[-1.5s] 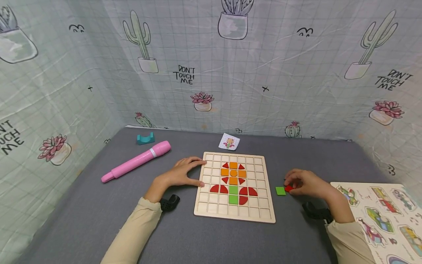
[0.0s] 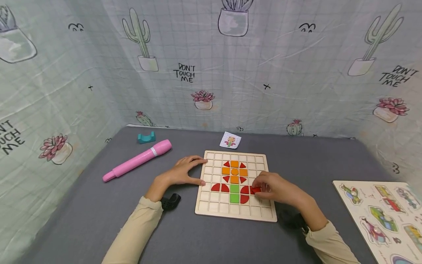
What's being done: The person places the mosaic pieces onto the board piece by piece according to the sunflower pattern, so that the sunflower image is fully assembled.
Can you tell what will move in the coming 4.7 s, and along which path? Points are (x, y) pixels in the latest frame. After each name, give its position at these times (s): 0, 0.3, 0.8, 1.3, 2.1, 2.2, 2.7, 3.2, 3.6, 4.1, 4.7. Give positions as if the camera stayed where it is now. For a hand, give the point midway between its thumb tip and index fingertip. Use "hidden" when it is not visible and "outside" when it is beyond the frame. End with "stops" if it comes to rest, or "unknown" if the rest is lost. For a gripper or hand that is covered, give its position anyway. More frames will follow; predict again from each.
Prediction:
red quarter-circle mosaic piece: (256, 190) (246, 191) (226, 197) stops
green square mosaic piece: (281, 190) (281, 190) (281, 190) (281, 190) (281, 190) (281, 190) (281, 190) (281, 191) (280, 190) (278, 189) (261, 196)
right hand: (252, 193) (242, 196) (225, 203) (225, 201) (238, 196) (243, 195) (265, 190) (278, 195) (277, 193) (273, 191) (257, 200)

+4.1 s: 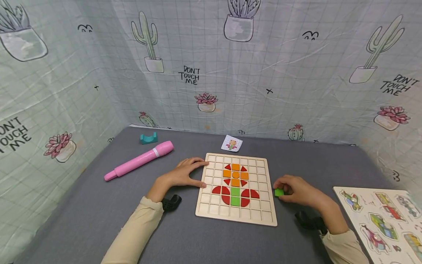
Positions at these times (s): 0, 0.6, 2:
green square mosaic piece: (279, 192) (263, 199) (235, 212)
right hand: (275, 195) (258, 203) (231, 217)

